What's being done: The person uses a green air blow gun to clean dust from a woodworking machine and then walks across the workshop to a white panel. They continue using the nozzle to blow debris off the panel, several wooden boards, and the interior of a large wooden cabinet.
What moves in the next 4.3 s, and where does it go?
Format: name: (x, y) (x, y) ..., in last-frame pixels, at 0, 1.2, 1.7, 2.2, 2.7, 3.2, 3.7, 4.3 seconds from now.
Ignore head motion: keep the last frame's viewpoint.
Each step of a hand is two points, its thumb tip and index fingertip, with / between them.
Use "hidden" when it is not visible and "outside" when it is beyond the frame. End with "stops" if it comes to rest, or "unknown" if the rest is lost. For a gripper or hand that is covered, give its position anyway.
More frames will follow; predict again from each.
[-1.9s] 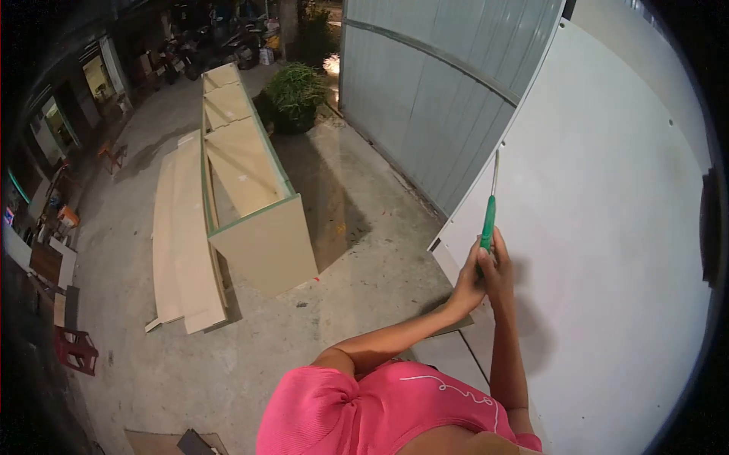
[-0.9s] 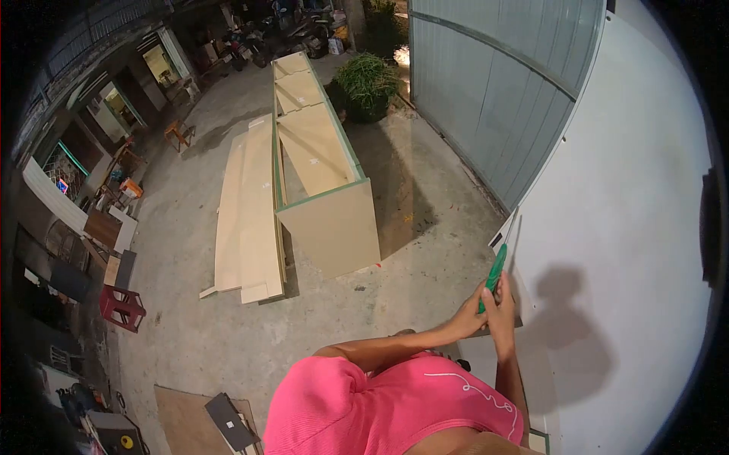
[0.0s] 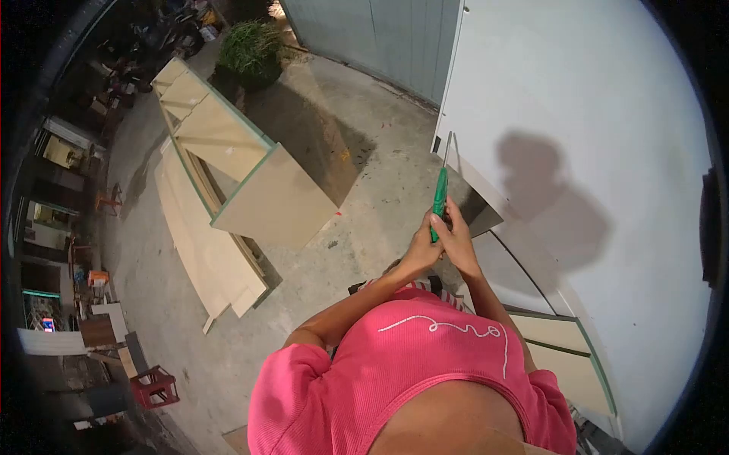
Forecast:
green air blow gun: (440, 193) (436, 192) (429, 196) (482, 249) (528, 301) (535, 311) (539, 317) (596, 357)
left hand: (445, 234)/(441, 208) (439, 228)/(437, 210) (426, 238)/(424, 224) (463, 283)/(463, 270) (506, 332)/(513, 317) (513, 339)/(521, 326) (515, 344)/(528, 327) (564, 373)/(585, 355)
right hand: (433, 218)/(445, 197) (420, 208)/(431, 195) (412, 213)/(422, 204) (467, 266)/(475, 250) (511, 317)/(522, 301) (522, 324)/(525, 314) (527, 334)/(532, 321) (585, 370)/(591, 355)

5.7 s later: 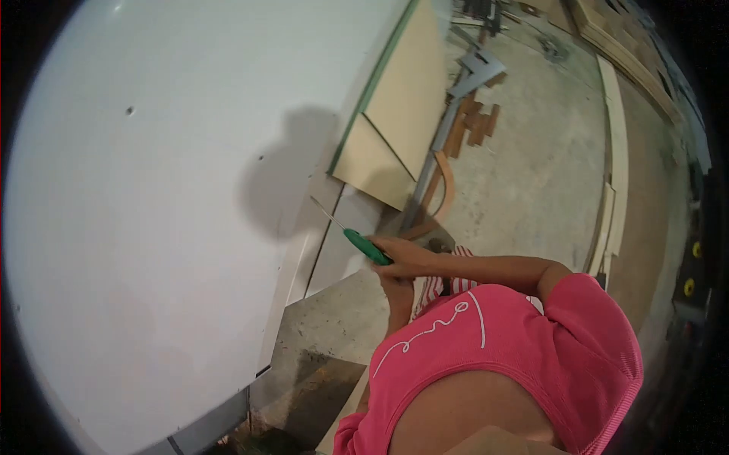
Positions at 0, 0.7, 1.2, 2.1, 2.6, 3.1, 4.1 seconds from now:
green air blow gun: (363, 245) (513, 143) (563, 86) (572, 16) outside outside outside
left hand: (403, 272)/(386, 248) (533, 177)/(521, 162) (576, 118)/(567, 102) (585, 38)/(574, 28) (581, 15)/(572, 9) outside outside
right hand: (376, 266)/(365, 235) (529, 165)/(518, 138) (584, 100)/(569, 82) (581, 17)/(573, 13) outside outside outside

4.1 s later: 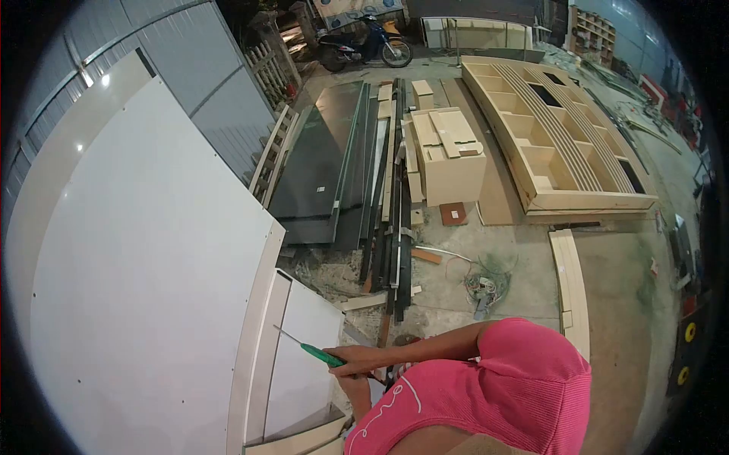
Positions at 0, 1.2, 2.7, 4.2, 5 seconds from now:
green air blow gun: (320, 355) (333, 283) (242, 185) (247, 177) (243, 178)
left hand: (384, 308)/(373, 290) (372, 258)/(365, 244) (269, 198)/(257, 192) (276, 191)/(266, 189) (270, 193)/(258, 192)
right hand: (332, 371)/(321, 352) (344, 297)/(335, 284) (242, 200)/(245, 201) (251, 191)/(250, 186) (246, 190)/(251, 195)

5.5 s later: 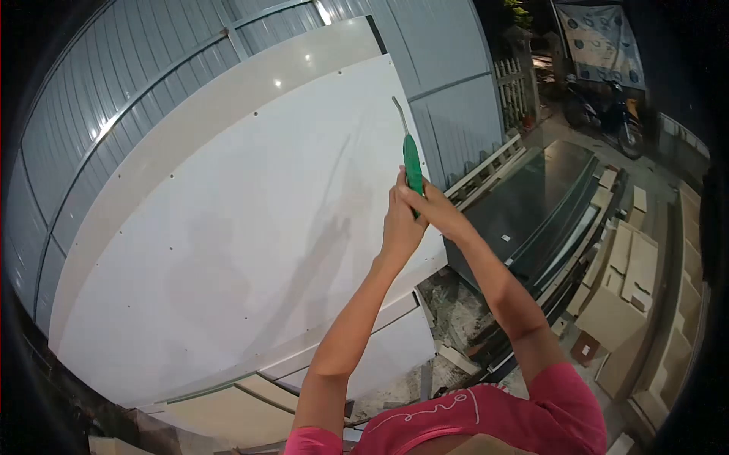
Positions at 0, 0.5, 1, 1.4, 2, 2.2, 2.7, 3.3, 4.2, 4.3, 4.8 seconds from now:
green air blow gun: (412, 163) (407, 108) (406, 110) (389, 116) (322, 149) (298, 161) (294, 172) (300, 182) (377, 269) (385, 281) (403, 327)
left hand: (425, 209)/(401, 168) (415, 153)/(396, 118) (417, 155)/(397, 128) (404, 163)/(380, 133) (347, 192)/(314, 160) (332, 199)/(298, 171) (329, 206)/(309, 186) (332, 215)/(314, 195) (394, 300)/(371, 274) (400, 310)/(378, 287) (415, 352)/(399, 335)
right hand: (404, 186)/(403, 182) (402, 120)/(396, 134) (399, 127)/(397, 142) (383, 135)/(384, 151) (318, 172)/(321, 181) (298, 186)/(308, 191) (296, 198)/(306, 202) (296, 208)/(319, 218) (367, 291)/(368, 288) (376, 299)/(376, 296) (397, 338)/(395, 343)

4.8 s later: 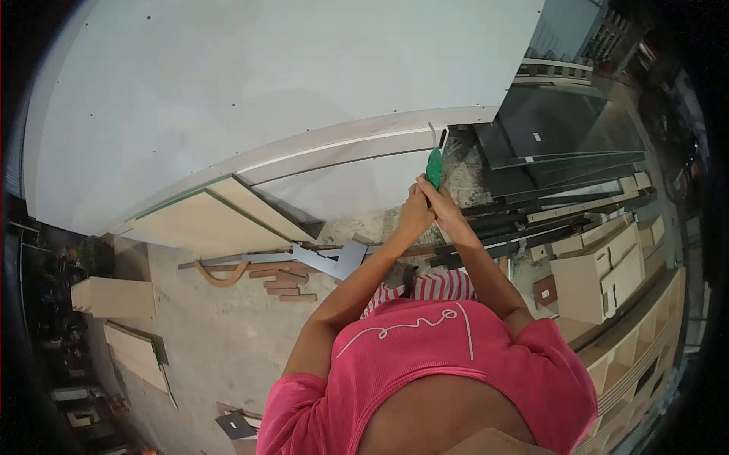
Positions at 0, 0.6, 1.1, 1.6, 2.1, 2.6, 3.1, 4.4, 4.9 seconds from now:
green air blow gun: (434, 168) (403, 155) (406, 164) (429, 171) (424, 169) (353, 206) (293, 196) (217, 197) (209, 200)
left hand: (436, 204)/(425, 175) (411, 187)/(393, 162) (412, 195)/(396, 171) (426, 194)/(419, 185) (421, 192)/(411, 182) (367, 225)/(360, 223) (307, 210)/(303, 207) (232, 206)/(226, 203) (223, 207)/(222, 204)
right hand: (423, 179)/(416, 183) (392, 167)/(390, 171) (396, 174)/(392, 181) (419, 175)/(413, 183) (412, 173)/(404, 181) (346, 215)/(349, 224) (291, 208)/(303, 216) (215, 212)/(225, 209) (209, 210)/(218, 209)

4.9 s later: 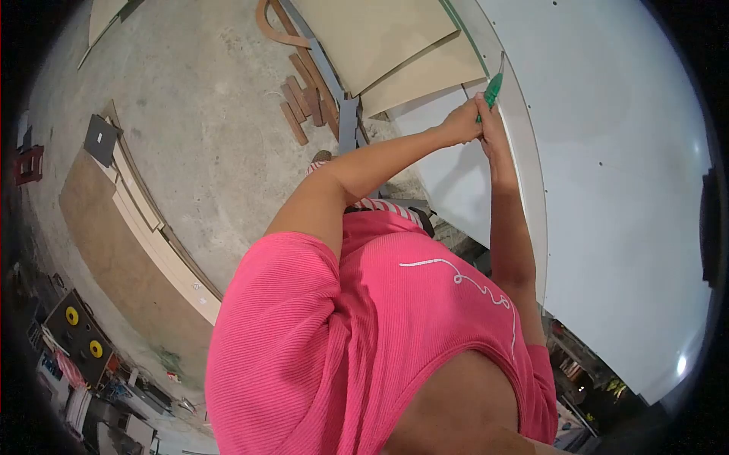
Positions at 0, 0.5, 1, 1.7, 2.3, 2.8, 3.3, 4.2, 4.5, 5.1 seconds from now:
green air blow gun: (492, 91) (492, 113) (512, 151) (505, 143) (493, 173) (426, 240) (409, 191) outside outside outside
left hand: (489, 124)/(485, 109) (482, 145)/(482, 124) (492, 181)/(498, 153) (481, 171)/(492, 144) (461, 196)/(470, 175) (391, 255)/(413, 233) (371, 213)/(395, 182) outside outside (461, 5)/outside
right hand: (480, 95)/(473, 97) (480, 119)/(472, 120) (499, 154)/(489, 156) (491, 141)/(478, 139) (478, 167)/(472, 165) (408, 232)/(401, 226) (392, 185)/(392, 180) outside outside outside

